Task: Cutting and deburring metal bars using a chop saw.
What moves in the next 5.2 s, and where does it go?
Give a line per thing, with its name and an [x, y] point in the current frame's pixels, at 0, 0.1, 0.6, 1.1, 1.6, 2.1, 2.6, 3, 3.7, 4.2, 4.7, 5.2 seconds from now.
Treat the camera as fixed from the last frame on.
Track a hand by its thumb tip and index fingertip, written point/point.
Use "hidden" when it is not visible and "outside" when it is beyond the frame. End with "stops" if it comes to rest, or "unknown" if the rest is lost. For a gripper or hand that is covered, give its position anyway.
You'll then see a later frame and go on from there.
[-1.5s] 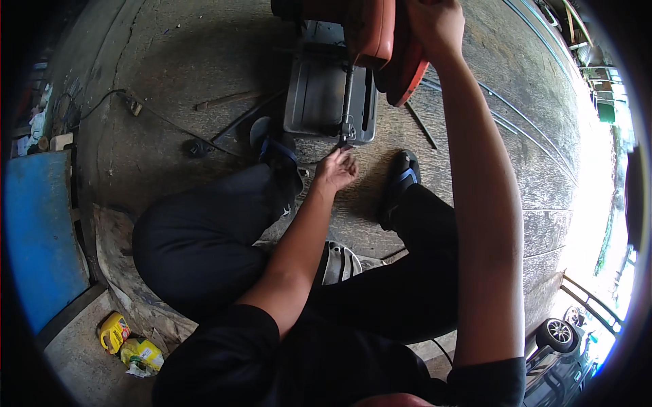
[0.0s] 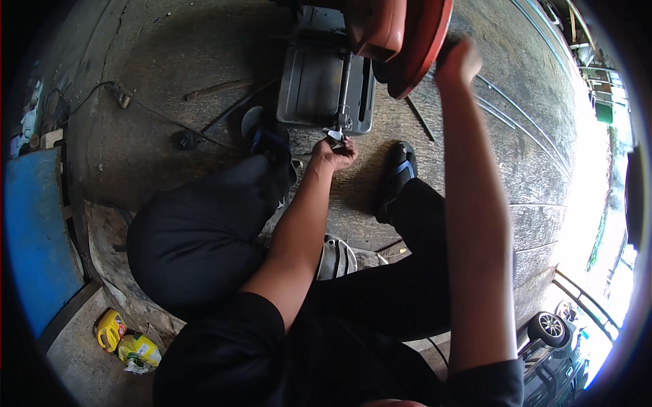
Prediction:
red chop saw: [379, 31] [379, 31] [379, 31] [379, 31] [379, 31] [379, 31] [379, 31] [379, 31] [379, 31] outside outside outside
left hand: [340, 134]/[345, 137] [342, 133]/[345, 136] [333, 129]/[344, 133] [322, 126]/[331, 142] [311, 131]/[318, 140] [322, 136]/[337, 137] [328, 135]/[342, 135] [329, 134]/[341, 132] outside outside outside outside
right hand: [441, 49]/[446, 49] [416, 83]/[421, 91] [320, 132]/[341, 138] [353, 135]/[345, 145] [350, 136]/[346, 139] [314, 131]/[331, 141] [324, 142]/[337, 139] [331, 143]/[330, 141] [441, 44]/[438, 46] outside outside outside

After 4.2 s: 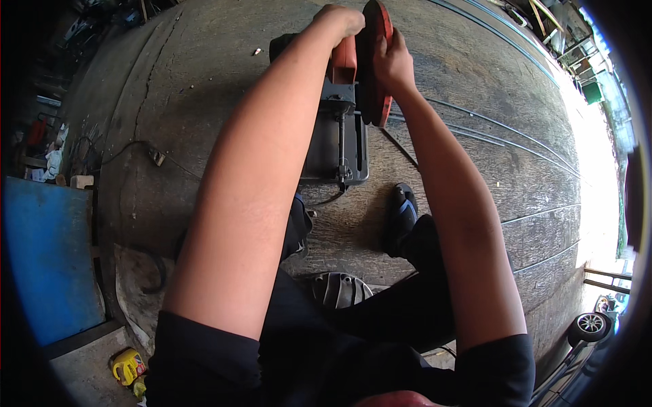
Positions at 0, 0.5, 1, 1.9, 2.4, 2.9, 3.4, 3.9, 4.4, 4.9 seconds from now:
red chop saw: [348, 63] [350, 56] [351, 69] [344, 83] [342, 83] [342, 85] [342, 88] stops
left hand: [362, 28]/[346, 29] [352, 24]/[347, 23] [356, 35]/[346, 33] [353, 65]/[347, 64] [350, 78]/[341, 73] [353, 84]/[336, 80] [353, 90]/[335, 84] [353, 94]/[334, 87] stops
right hand: [379, 37]/[392, 25] [379, 28]/[391, 13] [375, 36]/[389, 17] [375, 64]/[391, 39] [374, 76]/[391, 51] [374, 84]/[388, 59] [373, 88]/[388, 65] [373, 91]/[386, 67] [373, 94]/[384, 70] [372, 96]/[385, 72]

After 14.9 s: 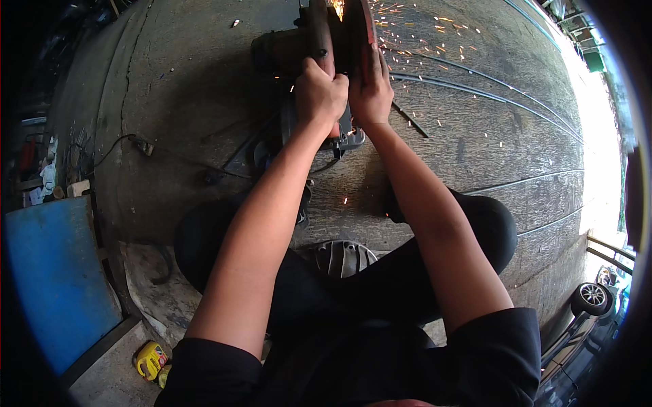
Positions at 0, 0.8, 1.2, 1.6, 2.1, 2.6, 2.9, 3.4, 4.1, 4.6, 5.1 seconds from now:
red chop saw: [326, 58] [325, 65] [325, 60] [326, 58] [328, 55] [331, 40] [331, 43] [330, 43] [329, 45] stops
left hand: [339, 74]/[320, 70] [339, 83]/[320, 79] [333, 60]/[312, 56] [331, 61]/[310, 57] [336, 46]/[318, 44] outside outside outside outside/[315, 6] [332, 3]/[325, 13] [332, 3]/[324, 14]
right hand: [359, 68]/[374, 43] [359, 79]/[373, 56] [343, 158]/[336, 159] [336, 149]/[333, 147] [335, 149]/[339, 149] [300, 179]/[306, 173] [332, 157]/[338, 151] [328, 155]/[342, 153] [353, 146]/[359, 147] [324, 162]/[339, 158] [291, 190]/[295, 188]

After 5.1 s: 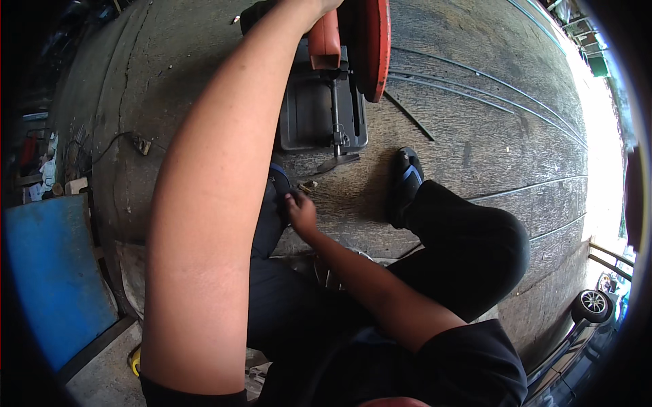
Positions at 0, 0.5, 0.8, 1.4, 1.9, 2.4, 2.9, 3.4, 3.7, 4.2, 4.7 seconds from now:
short steel bar: hidden hidden hidden [308, 81] [301, 77] [215, 93] [195, 1] outside outside outside [425, 97]
left hand: outside/[326, 4] outside/[322, 2] [290, 26]/[292, 28] [282, 78]/[289, 83] [271, 76]/[275, 76] [171, 102]/[185, 103] [117, 40]/[139, 26] outside outside outside outside
right hand: [289, 194]/[293, 191] [277, 195]/[276, 196] [301, 147]/[298, 148] [295, 91]/[294, 87] [304, 96]/[303, 92] [234, 104]/[231, 103] outside outside outside [364, 24]/outside [428, 90]/[412, 87]

